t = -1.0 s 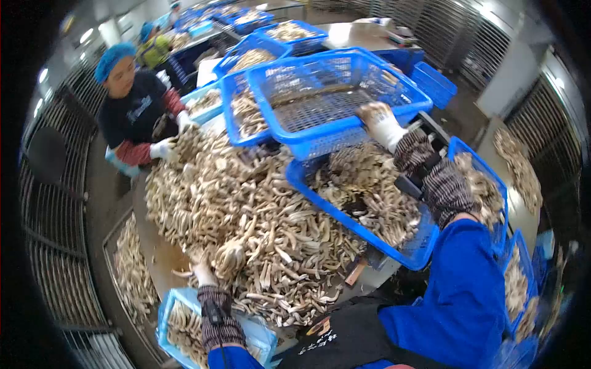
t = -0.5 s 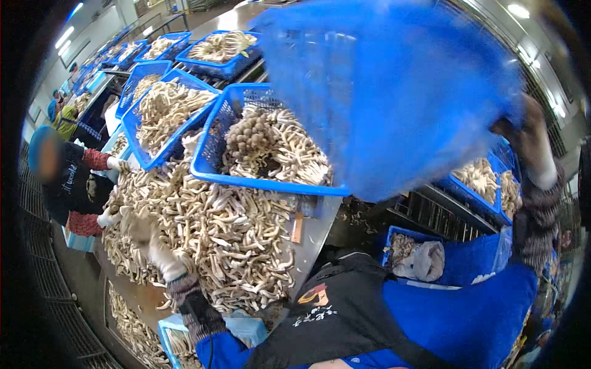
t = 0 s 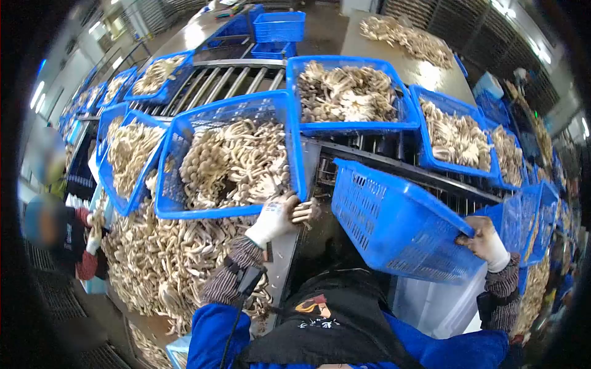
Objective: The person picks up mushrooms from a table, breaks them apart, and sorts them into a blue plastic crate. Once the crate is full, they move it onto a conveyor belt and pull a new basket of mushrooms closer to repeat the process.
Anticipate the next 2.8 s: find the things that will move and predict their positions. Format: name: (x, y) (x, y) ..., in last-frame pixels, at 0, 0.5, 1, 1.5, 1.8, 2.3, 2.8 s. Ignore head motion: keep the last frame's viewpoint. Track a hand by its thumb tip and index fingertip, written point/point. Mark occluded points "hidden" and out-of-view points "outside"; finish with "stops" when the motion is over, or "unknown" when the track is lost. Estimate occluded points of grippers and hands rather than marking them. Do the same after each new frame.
empty blue plastic basket: (404, 224) (432, 213) (437, 209) (436, 200) hidden hidden hidden
small bunch of mushrooms: (305, 211) (280, 230) (266, 178) (310, 169) (319, 168) (316, 174) (312, 193)
blue basket of mushroom clusters: (233, 159) (230, 162) (224, 164) (227, 154) (233, 156) (231, 168) (230, 171)
left hand: (300, 223)/(299, 203) (279, 234)/(276, 217) (277, 189)/(263, 169) (318, 181)/(307, 161) (327, 180)/(315, 163) (321, 182)/(310, 176) (308, 206)/(300, 194)
right hand: (459, 243)/(463, 227) (444, 220)/(437, 212) (452, 223)/(451, 222) (441, 207)/(441, 206) (428, 194)/(430, 194) (366, 158)/(367, 142) (358, 122)/(362, 118)

